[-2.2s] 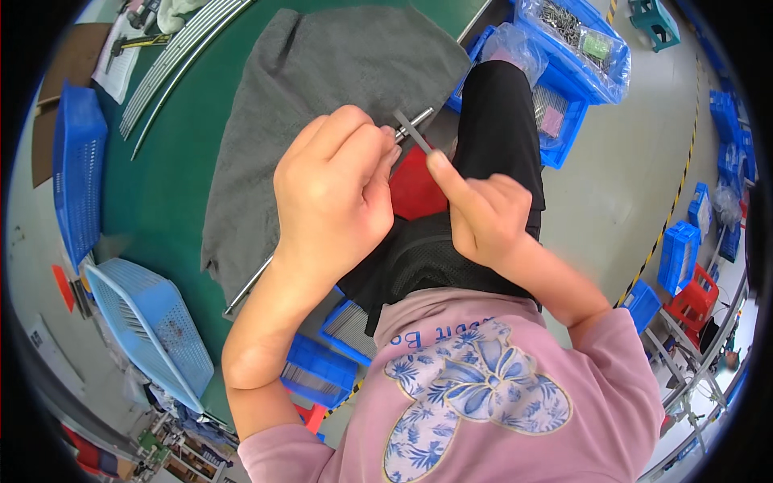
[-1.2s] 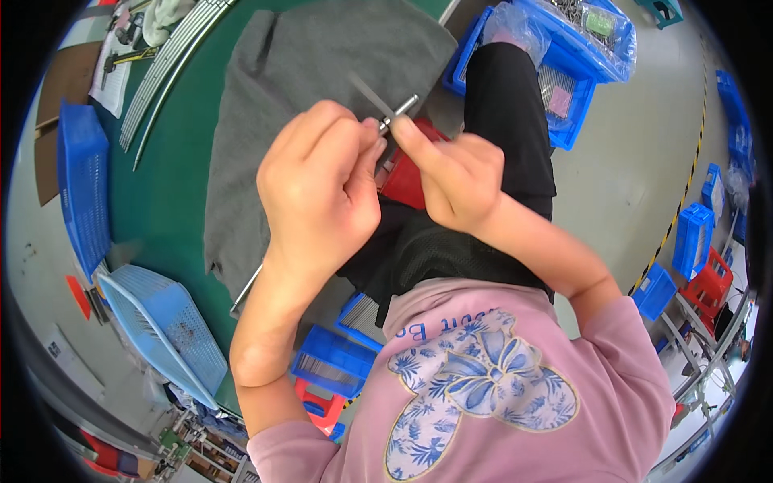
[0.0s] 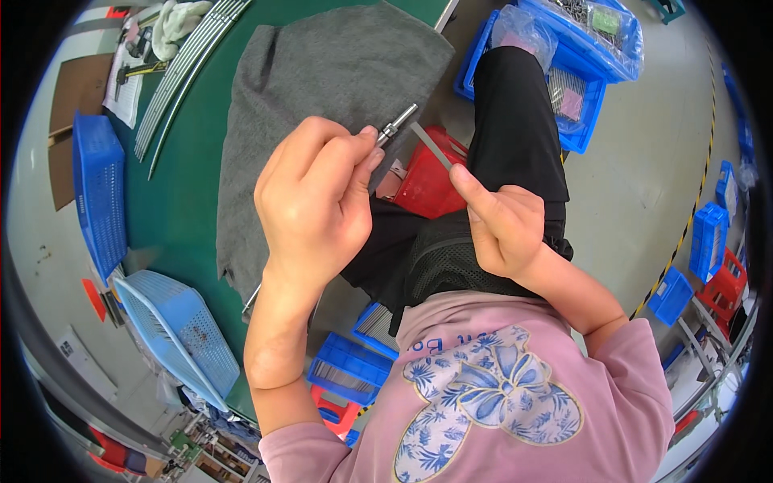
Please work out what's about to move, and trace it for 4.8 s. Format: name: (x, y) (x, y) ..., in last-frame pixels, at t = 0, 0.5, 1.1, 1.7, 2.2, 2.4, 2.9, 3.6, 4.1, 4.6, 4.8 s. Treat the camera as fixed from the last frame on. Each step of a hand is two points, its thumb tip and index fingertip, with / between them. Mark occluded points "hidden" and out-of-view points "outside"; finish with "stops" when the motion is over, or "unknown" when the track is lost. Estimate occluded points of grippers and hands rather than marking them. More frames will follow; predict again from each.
long steel rod with collar: (256, 292) (261, 282) (283, 258) (283, 251) (288, 251) (289, 246) (293, 246) (295, 242) (292, 245) (287, 260) (281, 259)
flat metal hand file: (436, 150) (440, 146) (438, 146) (433, 148) (403, 135) (408, 138) (387, 110) (431, 155) (423, 142) (424, 142) (428, 149)
left hand: (372, 152)/(368, 141) (374, 156)/(371, 143) (380, 157)/(369, 146) (378, 156)/(373, 152) (379, 153)/(371, 154) (381, 156)/(373, 157) (387, 155)/(379, 154) (390, 158)/(381, 159) (388, 161)/(379, 163) (371, 155)/(370, 144) (379, 163)/(376, 154)
right hand: (474, 203)/(450, 167) (477, 201)/(458, 163) (471, 201)/(455, 163) (468, 205)/(445, 166) (458, 203)/(418, 153) (465, 210)/(422, 163) (474, 193)/(416, 140) (469, 216)/(430, 164) (453, 196)/(421, 159) (457, 187)/(432, 155) (457, 191)/(434, 161)

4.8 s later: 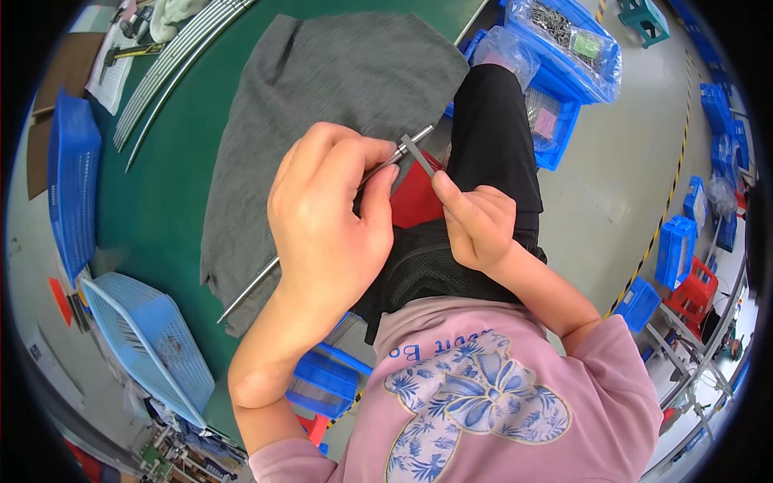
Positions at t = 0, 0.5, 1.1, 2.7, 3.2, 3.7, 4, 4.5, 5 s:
long steel rod with collar: (274, 263) (272, 270) (276, 276) (281, 272) (284, 275) (277, 283) (277, 284) (270, 285) (275, 273)
flat metal hand file: (422, 159) (415, 164) (390, 140) (400, 156) (399, 156) (394, 162) (464, 152) (443, 144) (496, 87)
left hand: (380, 170)/(380, 160) (382, 167)/(377, 154) (378, 164)/(373, 172) (386, 168)/(383, 175) (381, 164)/(381, 172) (374, 170)/(374, 173) (378, 172)/(375, 174) (372, 165)/(373, 163) (385, 178)/(384, 177)
right hand: (445, 202)/(430, 171) (437, 200)/(430, 195) (412, 173)/(423, 192) (413, 187)/(424, 202) (417, 187)/(423, 202) (410, 191)/(428, 211) (464, 190)/(461, 218) (462, 186)/(450, 206) (466, 118)/(468, 107)

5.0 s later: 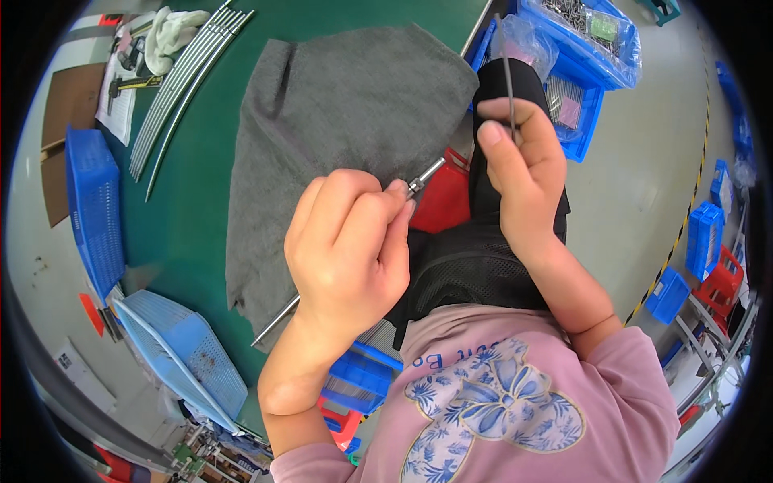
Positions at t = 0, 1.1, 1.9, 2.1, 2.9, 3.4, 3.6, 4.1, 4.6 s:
flat metal hand file: (510, 92) (491, 78) (424, 165) (411, 151) (401, 145) (412, 161) (415, 161) (420, 174) (419, 172)
right hand: (479, 130)/(481, 116) (462, 149)/(466, 150) (447, 211)/(442, 225) (434, 200)/(432, 218) (426, 196)/(430, 219) (432, 202)/(430, 222) (430, 199)/(425, 216) (427, 205)/(428, 218) (427, 206)/(428, 220)

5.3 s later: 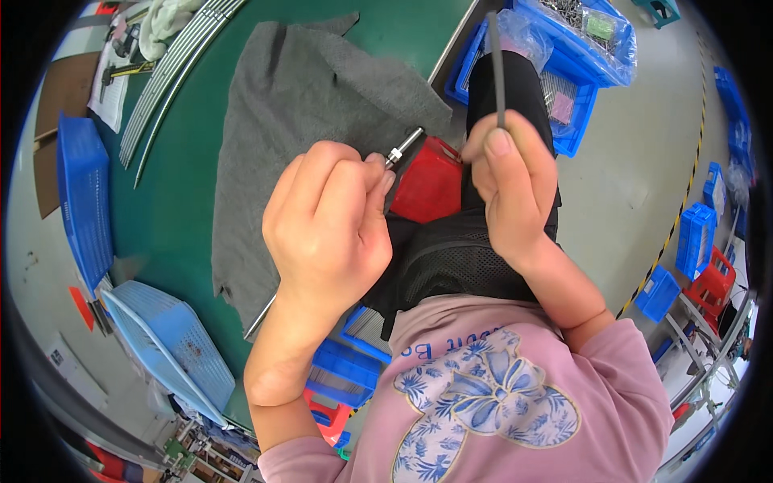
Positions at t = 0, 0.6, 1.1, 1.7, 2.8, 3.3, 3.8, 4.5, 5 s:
long steel rod with collar: (272, 302) (267, 305) (282, 293) (273, 329) (266, 218) (333, 187) (265, 241) (271, 237) (278, 235)
flat metal hand file: (499, 75) (428, 153) (508, 87) (571, 137) (422, 91) (429, 95) (425, 136) (404, 134) (411, 130)
gray cloth: (304, 130) (295, 128) (297, 113) stops
left hand: (376, 177)/(370, 179) (378, 174)/(370, 178) (387, 192)/(388, 193) (407, 244)/(401, 256) (166, 289)/(170, 270) (361, 194)/(355, 162) (383, 165)/(377, 157) (389, 164)/(382, 156) (390, 161)/(376, 168)
right hand: (487, 134)/(469, 153) (400, 150)/(395, 134) (458, 139)/(455, 142) (471, 209)/(470, 201) (417, 136)/(403, 167) (423, 124)/(415, 149) (450, 173)/(434, 204) (432, 170)/(423, 191) (426, 169)/(427, 196)

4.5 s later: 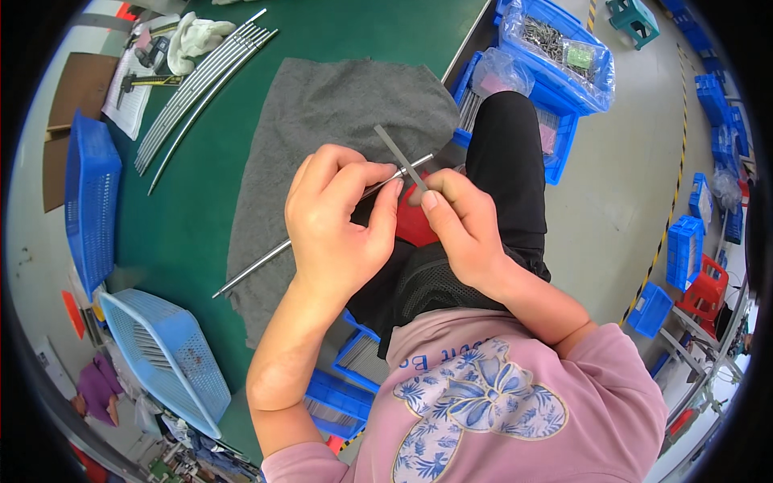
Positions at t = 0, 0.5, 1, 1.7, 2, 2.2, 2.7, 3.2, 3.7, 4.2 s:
flat metal hand file: (403, 161) (410, 157) (405, 154) (409, 162) (400, 153) (421, 181) (412, 175) (396, 149) (392, 153) (417, 184)
left hand: (391, 186)/(385, 177) (391, 183)/(381, 187) (391, 187)/(381, 192) (387, 185)/(379, 187) (386, 186)/(378, 186) (389, 181)/(381, 183) (384, 186)/(376, 188) stops
right hand: (427, 191)/(420, 210) (422, 190)/(422, 215) (415, 198)/(411, 215) (422, 197)/(421, 216) (417, 192)/(405, 204) (427, 211)/(421, 222) (419, 207)/(411, 219) (409, 196)/(405, 205) (405, 190)/(403, 203) (422, 214)/(418, 220)

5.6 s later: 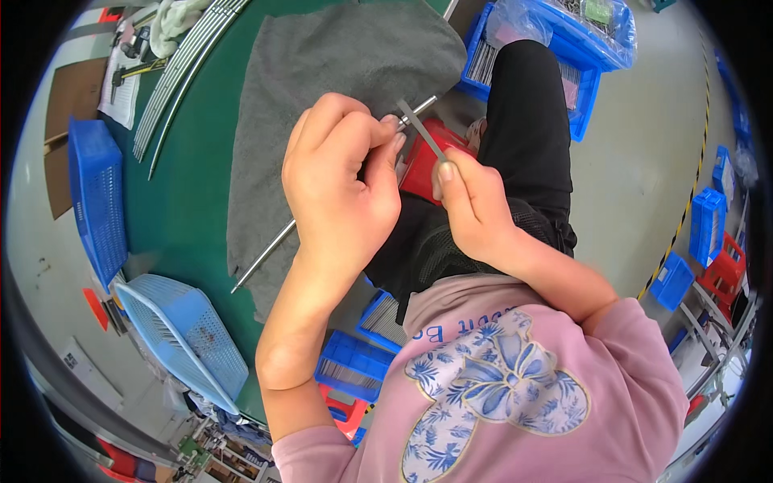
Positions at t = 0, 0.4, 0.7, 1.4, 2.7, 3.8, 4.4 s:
long steel rod with collar: (290, 227) (290, 243) (290, 237) (286, 246) (321, 200) stops
flat metal hand file: (425, 134) (412, 115) (400, 107) (474, 141) outside hidden (458, 22)
gray cloth: (306, 95) (306, 95) (306, 95) (306, 95) (344, 134) (322, 172) (331, 128)
left hand: (388, 140)/(381, 140) (387, 134)/(376, 136) (384, 136)/(373, 139) (379, 140)/(372, 137) (297, 84)/(280, 85) (309, 62)/(305, 53) (264, 59)/(223, 30)
right hand: (430, 166)/(435, 180) (425, 156)/(426, 164) (424, 150)/(435, 163) (485, 179)/(476, 193) outside/(466, 4) (338, 39)/(376, 35) (495, 41)/(495, 53)

